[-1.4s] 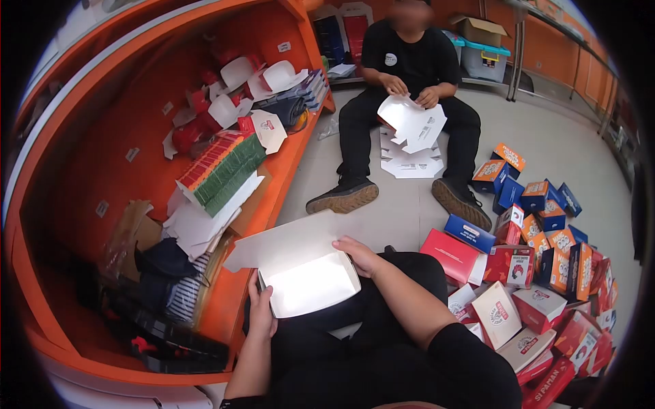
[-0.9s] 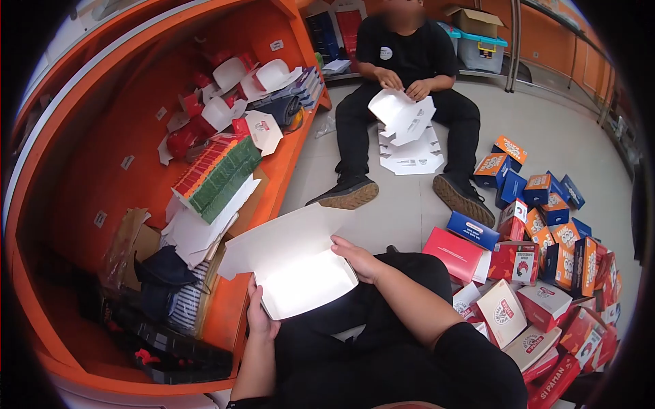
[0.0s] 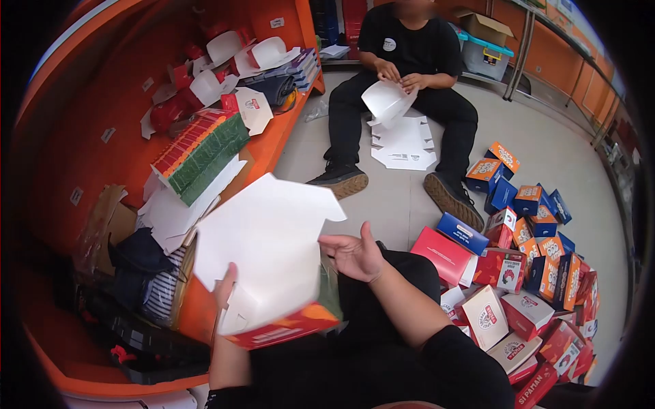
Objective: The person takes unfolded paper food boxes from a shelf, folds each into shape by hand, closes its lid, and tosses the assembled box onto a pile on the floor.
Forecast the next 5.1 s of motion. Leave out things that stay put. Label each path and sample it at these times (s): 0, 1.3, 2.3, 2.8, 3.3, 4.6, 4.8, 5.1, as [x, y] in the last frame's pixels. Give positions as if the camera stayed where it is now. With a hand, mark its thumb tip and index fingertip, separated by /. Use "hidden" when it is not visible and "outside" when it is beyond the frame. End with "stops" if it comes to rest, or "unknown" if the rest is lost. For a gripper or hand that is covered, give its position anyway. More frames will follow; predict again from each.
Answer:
red and green paper food box: [274, 264] [306, 270] [235, 337] [231, 343] [232, 346] [237, 318] stops
left hand: [240, 263]/[250, 257] [271, 243]/[275, 243] [192, 319]/[189, 317] [201, 334]/[197, 334] [202, 333]/[196, 326] [198, 343]/[203, 327] [218, 336]/[203, 319] [214, 333]/[196, 316]
right hand: [364, 223]/[317, 237] [324, 237]/[320, 237] [249, 288]/[238, 285] [244, 302]/[246, 298] [241, 312]/[245, 308] [281, 304]/[261, 300] [281, 321]/[262, 297] [263, 307]/[258, 284]

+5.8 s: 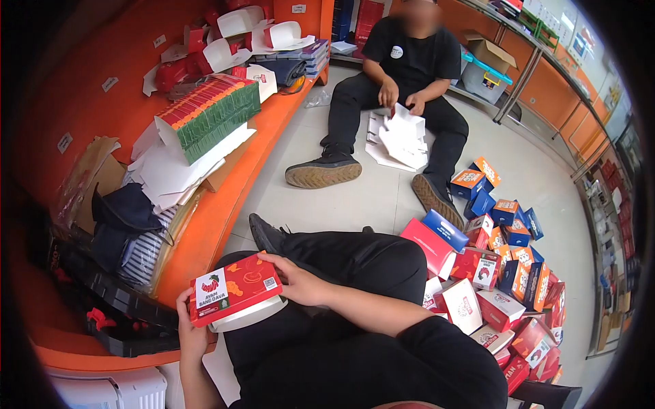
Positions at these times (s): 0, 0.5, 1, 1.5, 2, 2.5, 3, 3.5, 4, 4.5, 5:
red and green paper food box: [237, 291] [236, 292] [236, 294] [238, 287] [238, 281] [245, 279] [262, 250] [286, 191] [299, 188] [352, 169] [565, 309]
left hand: [209, 310]/[192, 290] [208, 313]/[191, 292] [217, 315]/[191, 292] [214, 314]/[192, 292] [216, 306]/[197, 288] [236, 304]/[212, 269] [253, 262]/[212, 246] [247, 203]/[243, 192] [253, 200]/[254, 189] [253, 207]/[272, 192] [282, 225]/[284, 221]
right hand: [266, 291]/[260, 253] [272, 303]/[263, 256] [276, 315]/[263, 264] [266, 290]/[270, 257] [266, 285]/[269, 253] [256, 312]/[233, 262] [261, 284]/[256, 226] [311, 210]/[330, 179] [333, 195]/[337, 165] [385, 175]/[375, 171] [561, 311]/[551, 306]

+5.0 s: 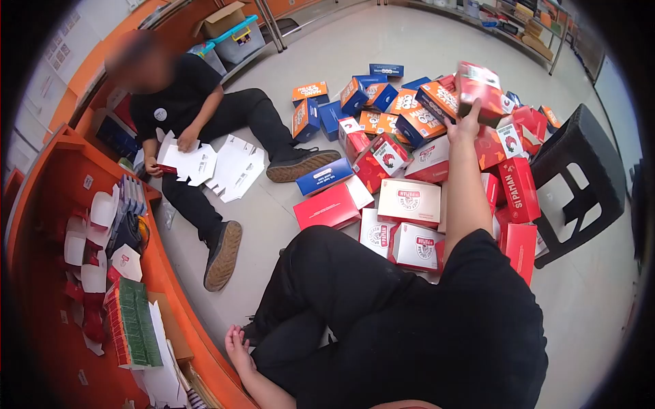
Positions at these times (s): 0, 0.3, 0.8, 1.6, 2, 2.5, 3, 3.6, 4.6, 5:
red and green paper food box: hidden hidden [134, 372] [136, 369] [136, 369] [138, 374] [139, 393] [233, 369] [250, 388] [254, 381]
left hand: [232, 332]/[232, 326] [225, 339]/[220, 334] [139, 375]/[132, 383] [143, 364]/[145, 360] [145, 366]/[148, 367] [149, 374]/[153, 374] [157, 399]/[157, 399] [256, 408]/[249, 397] outside/[241, 406] outside/[248, 402]
right hand: [477, 99]/[467, 105] [306, 190]/[299, 190] [258, 309]/[253, 302] [254, 309]/[248, 299] unknown

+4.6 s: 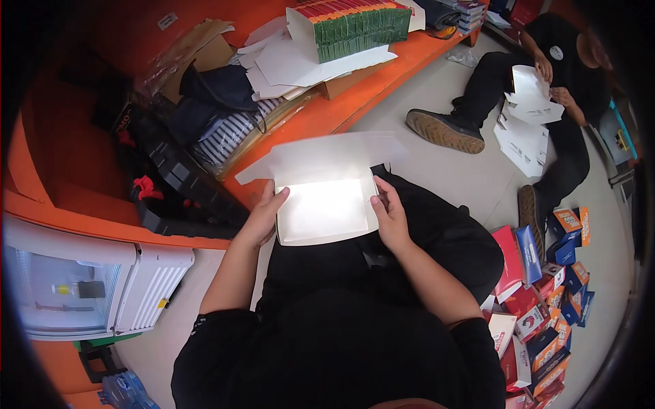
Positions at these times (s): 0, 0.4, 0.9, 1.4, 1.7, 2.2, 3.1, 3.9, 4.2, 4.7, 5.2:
red and green paper food box: [322, 191] [331, 196] [328, 166] [387, 202] [396, 207] [404, 190] [361, 204] [301, 243] [289, 245] [290, 252] [287, 247]
left hand: [284, 185]/[287, 176] [283, 182]/[295, 183] [282, 153]/[295, 146] [355, 170]/[364, 173] [350, 173]/[356, 180] [341, 146]/[370, 152] [332, 158]/[328, 156] [252, 215]/[249, 211] [252, 225]/[246, 226] [255, 222]/[256, 210] [258, 215]/[254, 193]
right hand: [371, 197]/[374, 178] [389, 185]/[378, 174] [424, 174]/[406, 165] [477, 185]/[436, 159] [491, 206]/[442, 163] [449, 166]/[433, 172] [408, 178]/[398, 175] [345, 193]/[339, 191] [324, 205]/[323, 196] [323, 213]/[321, 208] [333, 206]/[328, 189]

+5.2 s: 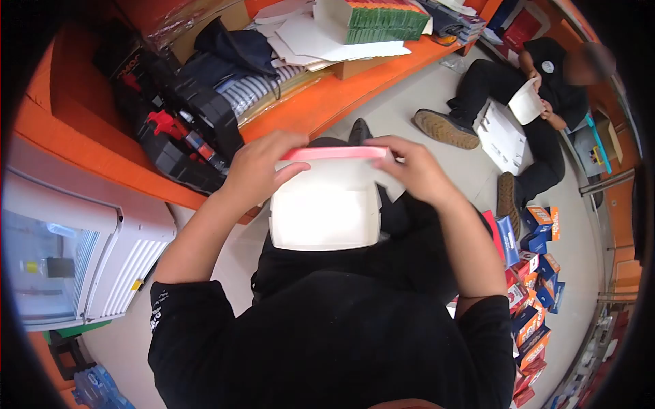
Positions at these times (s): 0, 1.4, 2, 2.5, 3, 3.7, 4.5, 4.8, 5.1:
red and green paper food box: [325, 199] [326, 191] [335, 195] [334, 189] [334, 187] [335, 168] [412, 90] [451, 98] [470, 103]
left hand: [303, 162]/[305, 138] [292, 200]/[283, 167] [303, 226]/[283, 173] [311, 218]/[290, 164] [294, 202]/[294, 171] [290, 171]/[286, 150] [376, 79]/[358, 64] [422, 82]/[416, 70] [437, 94]/[428, 88]
right hand: [377, 161]/[372, 146] [365, 216]/[376, 166] [377, 207]/[382, 171] [367, 211]/[384, 173] [370, 205]/[386, 173] [359, 194]/[379, 155] [433, 130]/[442, 110] [464, 132]/[469, 123] [477, 134]/[497, 127]

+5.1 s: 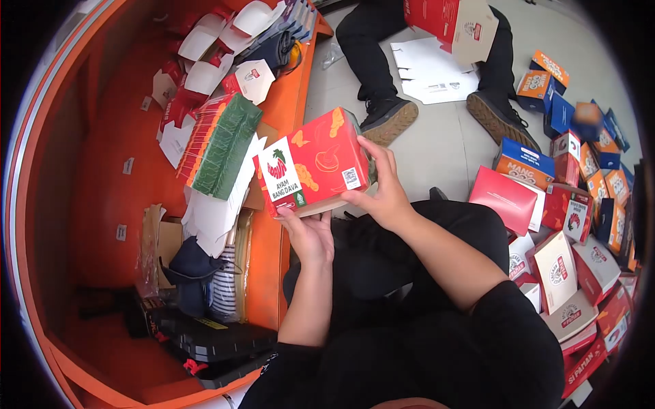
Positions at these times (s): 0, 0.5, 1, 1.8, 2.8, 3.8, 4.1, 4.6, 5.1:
red and green paper food box: [312, 164] [303, 180] [339, 203] [319, 184] hidden hidden hidden hidden hidden
red and green paper food box: hidden hidden hidden hidden hidden [192, 190] [191, 195] [181, 208] [320, 231]
left hand: [277, 209]/[280, 190] [274, 219]/[275, 198] [325, 212]/[279, 190] [297, 213]/[288, 191] [259, 226]/[252, 214] [201, 190]/[204, 189] [199, 196]/[199, 197] [177, 224]/[177, 223] [335, 238]/[326, 233]
right hand: [343, 196]/[364, 138] [345, 198]/[353, 155] [336, 213]/[350, 152] [350, 209]/[350, 147] [357, 249]/[347, 227] [365, 231]/[365, 217] [363, 230]/[363, 216] [362, 231]/[363, 217] [338, 233]/[350, 178]

